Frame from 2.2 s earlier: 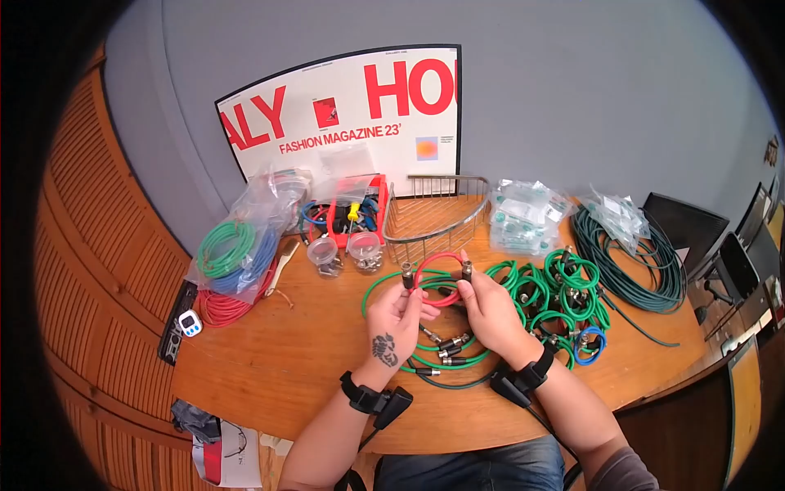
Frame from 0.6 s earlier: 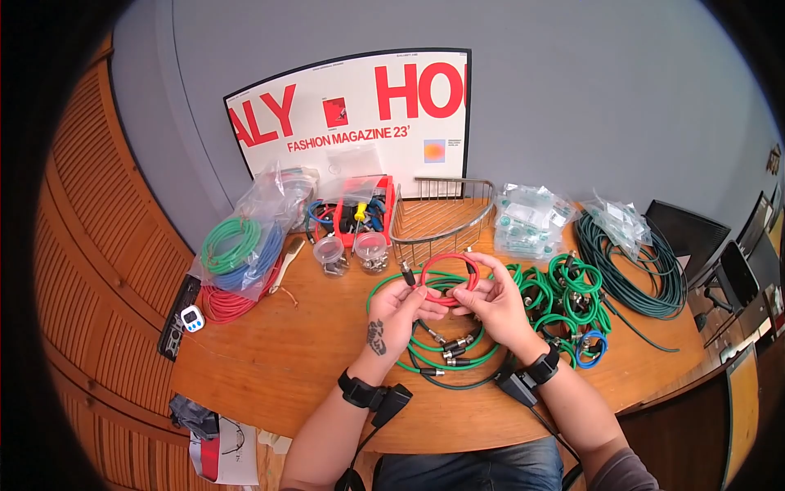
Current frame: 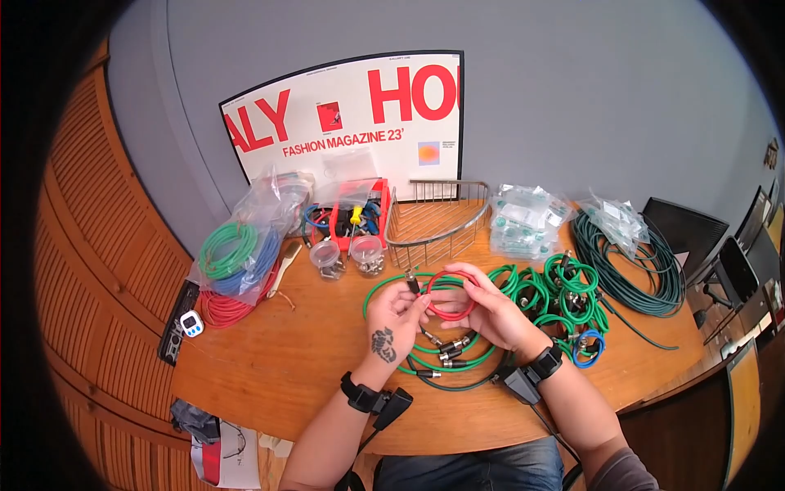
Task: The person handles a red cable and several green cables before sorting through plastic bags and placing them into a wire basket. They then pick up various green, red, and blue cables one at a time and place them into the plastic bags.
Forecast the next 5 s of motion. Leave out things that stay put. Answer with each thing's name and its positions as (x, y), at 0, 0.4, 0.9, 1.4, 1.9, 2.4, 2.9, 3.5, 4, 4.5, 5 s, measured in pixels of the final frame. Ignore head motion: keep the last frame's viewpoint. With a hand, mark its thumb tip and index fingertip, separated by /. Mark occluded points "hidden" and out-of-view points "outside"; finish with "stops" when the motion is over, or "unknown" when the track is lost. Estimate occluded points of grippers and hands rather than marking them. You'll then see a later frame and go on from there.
short red cable with metal connectors: (450, 295) (450, 299) (454, 290) (447, 297) (451, 308) (494, 268) (512, 253) (520, 263) stops
green cable with metal connectors: hidden hidden hidden hidden hidden (443, 317) (443, 317) (441, 314) (430, 273) (461, 272) (450, 278)
left hand: (427, 295)/(424, 288) (430, 300)/(421, 285) (418, 293)/(400, 275) (423, 299)/(423, 282) (435, 306)/(437, 286) (396, 286)/(402, 274) (384, 281)/(388, 276) (407, 323)/(395, 319) (411, 294)/(403, 287) (433, 311)/(442, 281) (431, 310)/(451, 317)
right hand: (469, 280)/(444, 267) (476, 273)/(443, 273) (475, 272)/(450, 263) (458, 294)/(445, 265) (462, 288)/(445, 280) (502, 260)/(495, 250) (515, 246)/(517, 243) (473, 305)/(469, 290) (475, 259)/(463, 259) (471, 258)/(468, 256) (459, 283)/(457, 276)

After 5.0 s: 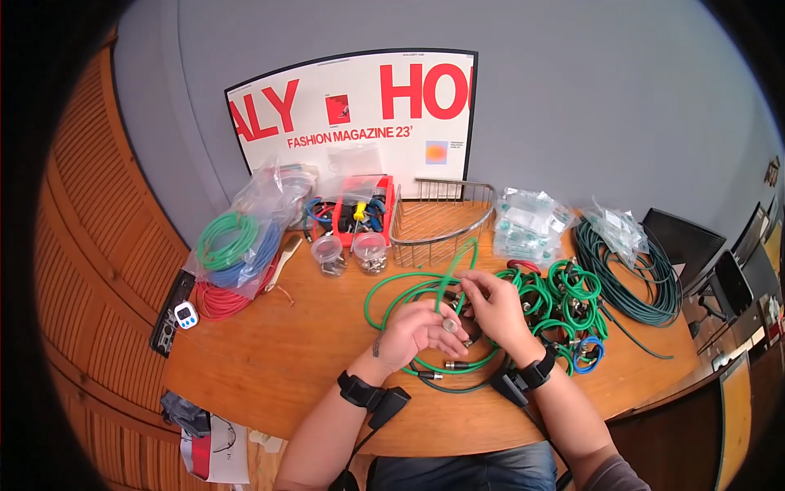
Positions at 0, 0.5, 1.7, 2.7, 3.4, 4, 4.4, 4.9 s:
green cable with metal connectors: (456, 280) (424, 277) (443, 290) (446, 289) (458, 304) (468, 311) (462, 303) (539, 283)
left hand: (437, 311)/(457, 319) (433, 302)/(442, 297) (420, 291)/(418, 275) (422, 292)/(422, 280) (435, 301)/(441, 291) (448, 318)/(454, 303) (441, 305)/(440, 289) (405, 287)/(410, 278)
right hand: (465, 285)/(462, 278) (449, 320)/(437, 292) (476, 281)/(468, 271) (470, 294)/(478, 269) (458, 301)/(466, 261) (479, 288)/(474, 280) (479, 283)/(474, 276) (556, 272)/(551, 260)

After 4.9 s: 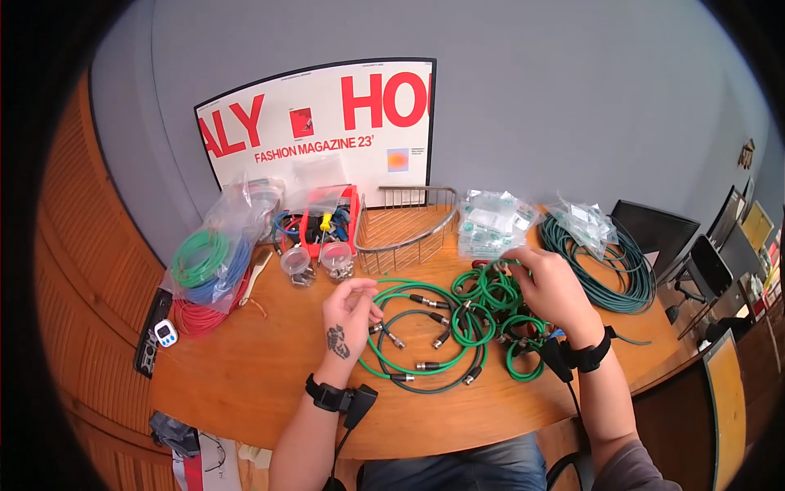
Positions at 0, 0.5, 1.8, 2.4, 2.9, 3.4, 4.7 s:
green cable with metal connectors: (420, 329) (418, 330) (376, 296) (402, 288) (425, 334) (406, 307) (412, 290)
left hand: (370, 293)/(374, 284) (372, 324)/(367, 313) (303, 278)/(311, 271) (346, 279)/(350, 274) (408, 329)/(410, 312) (379, 293)/(375, 279) (385, 291)/(384, 275)
right hand: (515, 268)/(510, 257) (457, 308)/(454, 299) (442, 289)/(430, 262) (453, 270)/(440, 265) (428, 303)/(414, 292) (426, 306)/(421, 289) (445, 281)/(433, 277)

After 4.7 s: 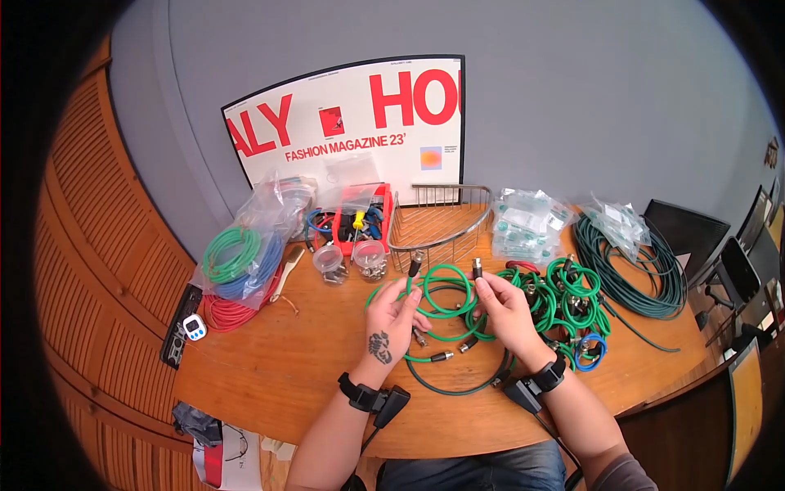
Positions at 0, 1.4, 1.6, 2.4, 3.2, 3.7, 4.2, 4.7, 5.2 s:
green cable with metal connectors: (444, 291) (444, 291) (459, 306) (463, 299) (546, 274) hidden hidden hidden hidden
green cable with metal connectors: (429, 327) (429, 327) (429, 327) (429, 327) (429, 327) (433, 310) (446, 301) (464, 297) (476, 312)
left hand: (418, 291)/(417, 275) (423, 298)/(429, 285) (436, 305)/(440, 290) (438, 311)/(439, 284) (397, 297)/(400, 292) (390, 311)/(383, 292) (426, 316)/(434, 301) (423, 298)/(430, 304) (428, 323)/(425, 305)
right hand: (478, 282)/(466, 278) (461, 308)/(464, 268) (462, 304)/(458, 274) (476, 289)/(469, 274) (551, 282)/(540, 275) (452, 341)/(455, 333) (497, 280)/(494, 250) (496, 283)/(496, 263) (496, 291)/(485, 277)

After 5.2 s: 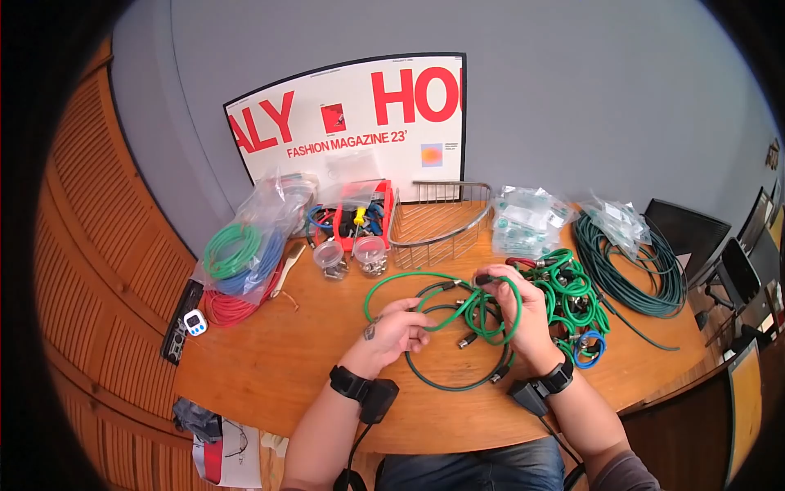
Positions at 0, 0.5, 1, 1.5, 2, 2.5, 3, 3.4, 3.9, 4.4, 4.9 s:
green cable with metal connectors: (476, 307) (482, 333) (477, 299) (453, 315) (446, 296) (439, 284) (442, 284) (443, 281) (450, 300) (432, 296) (438, 302)
left hand: (428, 318)/(425, 301) (454, 351)/(468, 340) (431, 303)/(442, 296) (438, 311)/(434, 297) (426, 295)/(421, 281) (426, 298)/(421, 281) (419, 291)/(416, 279) (407, 287)/(404, 272) (434, 303)/(435, 285) (424, 293)/(428, 294) (425, 297)/(423, 287)
right hand: (496, 286)/(484, 272) (490, 329)/(485, 303) (502, 278)/(498, 263) (455, 317)/(457, 311) (458, 328)/(443, 303) (470, 300)/(460, 301) (473, 296)/(464, 303) (488, 282)/(483, 283) (474, 294)/(468, 286) (462, 310)/(459, 281) (456, 317)/(447, 291)

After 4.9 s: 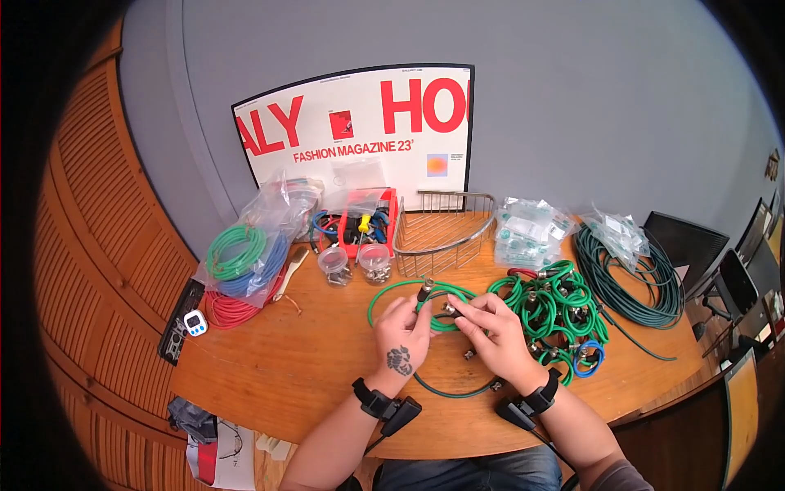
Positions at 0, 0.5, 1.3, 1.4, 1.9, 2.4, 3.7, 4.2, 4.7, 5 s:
green cable with metal connectors: (444, 309) (442, 305) (462, 322) (464, 325) (474, 322) (495, 264) hidden hidden hidden hidden
short dark green cable with metal connectors: (448, 329) (448, 329) (448, 329) (448, 329) (448, 329) (448, 329) (399, 277) (442, 279) (453, 305) (451, 306)
left hand: (429, 305)/(428, 295) (430, 305)/(435, 302) (436, 310)/(441, 297) (441, 320)/(449, 303) (452, 323)/(458, 310) (391, 288)/(397, 285) (385, 292)/(401, 283) (428, 301)/(436, 294) (433, 305)/(427, 288) (437, 309)/(434, 299)
right hand: (460, 325)/(452, 299) (457, 324)/(464, 281) (471, 316)/(466, 302) (471, 318)/(466, 304) (482, 301)/(471, 296) (502, 269)/(492, 249) (464, 332)/(441, 306) (464, 323)/(460, 306) (477, 304)/(464, 294) (478, 306)/(465, 290)

